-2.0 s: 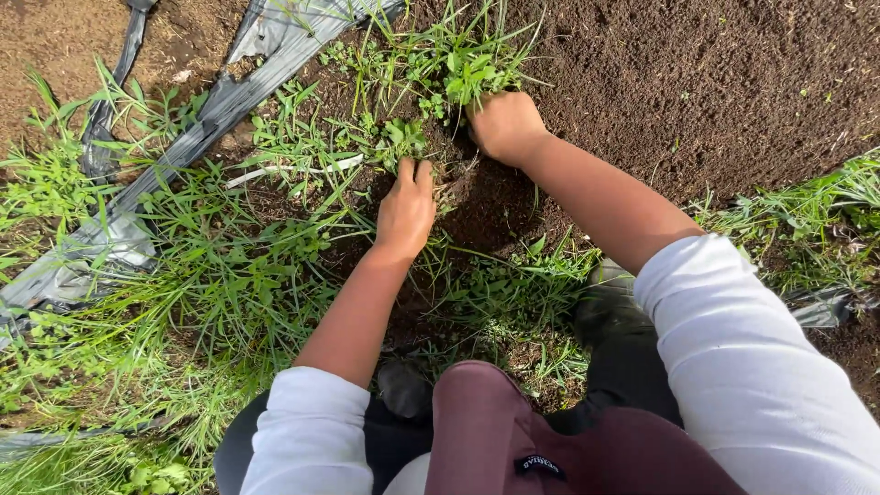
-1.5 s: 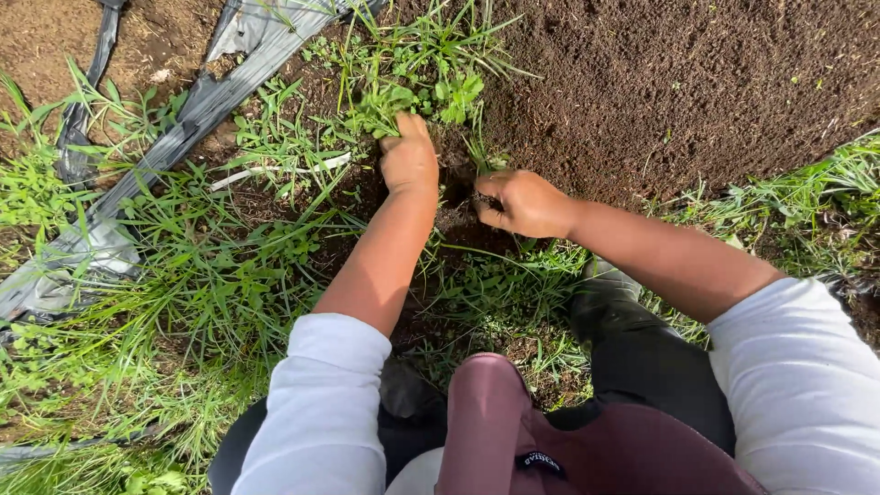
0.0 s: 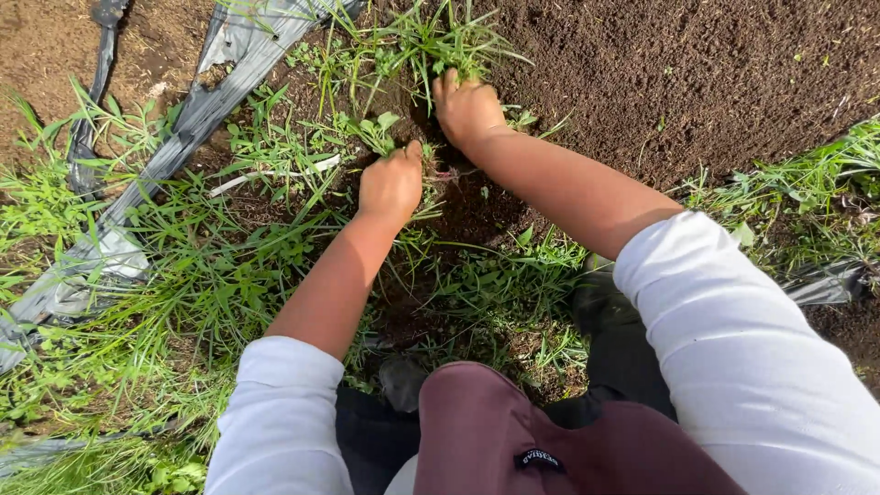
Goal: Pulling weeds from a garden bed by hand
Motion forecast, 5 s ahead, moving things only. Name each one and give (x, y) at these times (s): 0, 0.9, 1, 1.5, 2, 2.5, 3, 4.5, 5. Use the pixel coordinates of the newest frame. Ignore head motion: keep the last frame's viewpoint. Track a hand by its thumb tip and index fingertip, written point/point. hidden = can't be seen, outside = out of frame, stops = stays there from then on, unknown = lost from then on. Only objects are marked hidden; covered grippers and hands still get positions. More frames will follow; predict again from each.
bunch of broad-leaved weeds: (384, 139) (395, 112) (386, 123) (406, 49) (396, 139) (337, 133) (360, 45) (351, 159) (306, 88)
bunch of grassy weeds: (461, 63) (469, 27) (476, 25) (520, 93) (489, 26) (413, 57) (503, 74) (396, 41) (392, 33)
left hand: (417, 152)/(405, 171) (415, 153)/(415, 146) (403, 162)/(419, 154) (412, 99)/(431, 50) (418, 165)/(424, 156) (377, 160)/(380, 128) (389, 79)/(371, 82) (374, 190)/(383, 174) (343, 117)/(340, 73)
right hand: (467, 98)/(435, 78) (462, 75)/(429, 52) (480, 58)/(433, 46) (494, 150)/(504, 124) (457, 89)/(471, 66) (428, 87)/(385, 68) (500, 132)/(489, 102) (404, 85)/(376, 62) (413, 80)/(395, 72)

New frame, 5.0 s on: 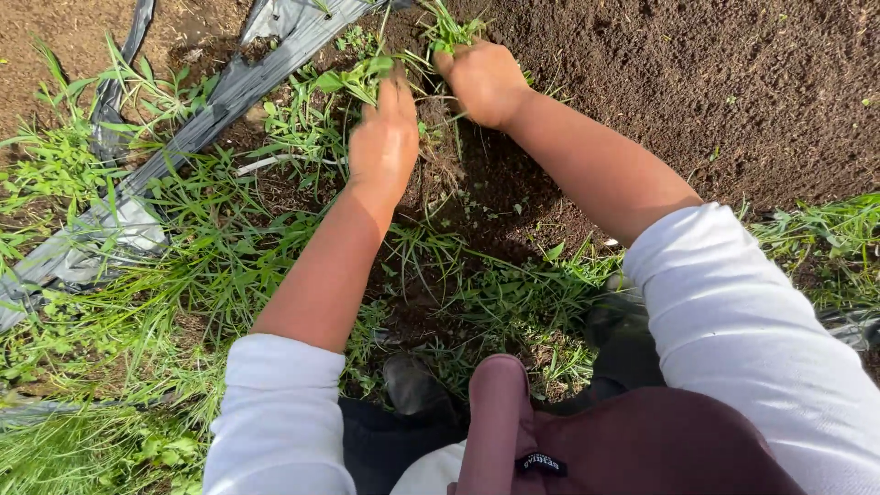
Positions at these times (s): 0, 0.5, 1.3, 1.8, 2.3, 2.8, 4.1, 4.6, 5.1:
bunch of broad-leaved weeds: (357, 83) (343, 46) (400, 129) (325, 60) (323, 86) (305, 77) (377, 125) (474, 125) (456, 102)
bunch of grassy weeds: (451, 34) (464, 33) (478, 24) (475, 61) (507, 51) (453, 10) (427, 14) (508, 42) (593, 72)
left hand: (391, 116)/(394, 71) (374, 74)/(377, 62) (424, 175)/(435, 149) (361, 96)/(364, 33) (362, 122)/(364, 76) (378, 104)/(319, 23) (397, 159)/(417, 141) (503, 134)/(500, 131) (467, 146)/(484, 125)
right hand: (465, 85)/(447, 74) (469, 92)/(452, 65) (450, 65)/(453, 35) (476, 104)/(458, 101) (438, 41)/(412, 7) (431, 69)/(414, 26) (429, 66)/(389, 33) unknown

